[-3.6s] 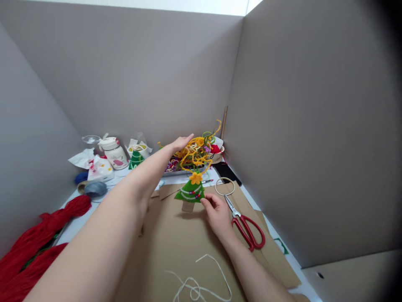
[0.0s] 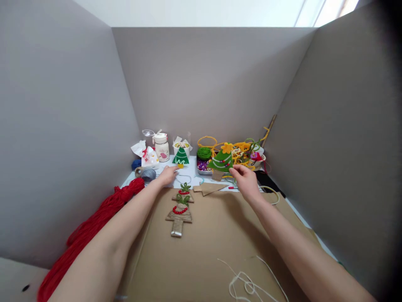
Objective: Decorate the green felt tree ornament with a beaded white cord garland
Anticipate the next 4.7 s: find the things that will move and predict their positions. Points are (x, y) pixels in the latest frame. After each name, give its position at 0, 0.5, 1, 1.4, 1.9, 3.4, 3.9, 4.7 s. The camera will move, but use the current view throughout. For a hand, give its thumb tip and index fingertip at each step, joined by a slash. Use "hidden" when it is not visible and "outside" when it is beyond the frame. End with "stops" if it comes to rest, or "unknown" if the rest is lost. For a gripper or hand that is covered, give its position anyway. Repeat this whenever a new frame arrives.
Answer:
green felt tree ornament with yellow star: (222, 161) (203, 150) (185, 155) (182, 159) stops
left hand: (177, 173)/(181, 170) (168, 177)/(168, 173) (172, 156)/(174, 155) (175, 164)/(177, 163) (175, 160)/(176, 159) (167, 167)/(166, 163) (168, 194)/(167, 187) (162, 201)/(161, 194)
right hand: (230, 168)/(230, 169) (210, 156)/(210, 157) (193, 159)/(194, 159) (189, 163)/(189, 163) (190, 161)/(189, 163) (222, 190)/(218, 188) (232, 222)/(227, 219) (234, 224)/(230, 223)

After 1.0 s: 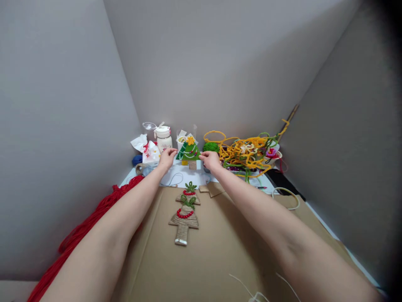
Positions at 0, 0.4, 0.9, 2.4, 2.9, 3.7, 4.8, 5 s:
left hand: (176, 152)/(177, 150) (179, 160)/(180, 160) (178, 156)/(179, 156) (169, 165)/(168, 161) (170, 196)/(170, 188) (164, 204)/(163, 196) (192, 225)/(187, 201) (192, 221)/(186, 200)
right hand: (199, 156)/(200, 156) (194, 160)/(194, 160) (196, 158)/(194, 160) (234, 194)/(228, 191) (246, 232)/(239, 228) (248, 234)/(242, 232) stops

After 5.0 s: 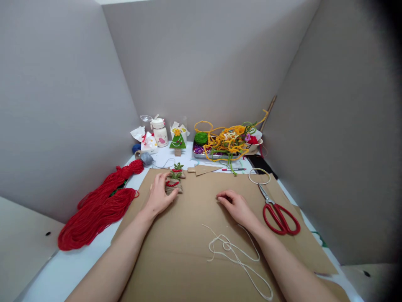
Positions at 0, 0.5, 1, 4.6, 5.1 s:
white cord: (231, 249) (231, 249) (231, 249) (283, 235) (224, 264)
left hand: (176, 189)/(173, 173) (168, 183)/(167, 174) (166, 219)/(169, 210) (153, 178)/(154, 176) (201, 224)/(200, 211)

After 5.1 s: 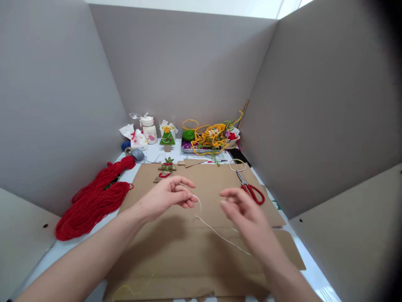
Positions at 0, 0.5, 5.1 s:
white cord: (210, 226) (194, 214) (210, 229)
left hand: (193, 192)/(192, 186) (184, 199)/(183, 198) (177, 216)/(179, 225)
right hand: (218, 202)/(216, 195) (192, 197)/(194, 202) (230, 204)/(227, 188)

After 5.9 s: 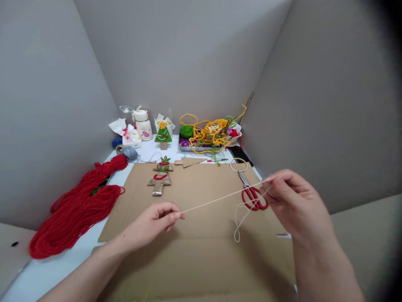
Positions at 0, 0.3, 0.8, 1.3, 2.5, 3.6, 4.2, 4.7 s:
white cord: (242, 201) (271, 156) (282, 114) (257, 151) (242, 151) (242, 156) stops
left hand: (180, 213)/(182, 220) (191, 210)/(190, 219) (202, 202)/(203, 208) (201, 204)/(203, 210) (200, 205)/(202, 211) (198, 207)/(202, 209) (166, 276)/(176, 256) (166, 301)/(179, 271)
right hand: (276, 178)/(272, 183) (321, 105)/(314, 115) (318, 36)/(309, 51) (252, 128)/(252, 129) (230, 130)/(233, 128) (208, 191)/(206, 184) (240, 216)/(237, 207) (250, 205)/(249, 198)

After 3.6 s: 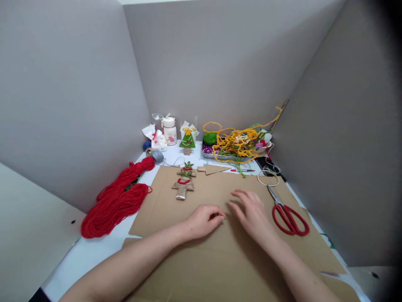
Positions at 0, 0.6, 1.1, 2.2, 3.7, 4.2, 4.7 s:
red-handled scissors: (285, 213) (285, 213) (283, 209) (268, 220) (264, 220) (264, 226) (264, 238)
red yarn skein: (115, 201) (115, 201) (115, 201) (115, 201) hidden hidden (167, 283)
left hand: (223, 217)/(226, 220) (190, 282)/(199, 264) outside/(202, 281) (200, 287)/(208, 266) unknown
right hand: (234, 202)/(232, 195) (272, 236)/(268, 226) (283, 226)/(281, 218) (276, 230)/(274, 221) (265, 225)/(268, 221) unknown

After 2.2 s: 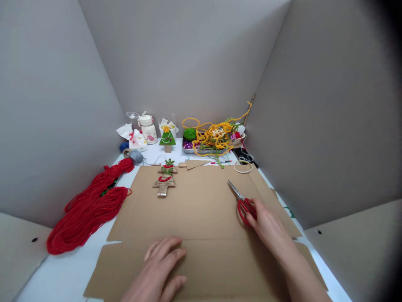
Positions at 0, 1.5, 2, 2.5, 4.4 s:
red-handled scissors: (243, 204) (240, 205) (237, 209) (229, 219) hidden
red yarn skein: (88, 211) hidden hidden (151, 282) (193, 251)
right hand: (250, 212)/(248, 204) (241, 209)/(244, 206) unknown

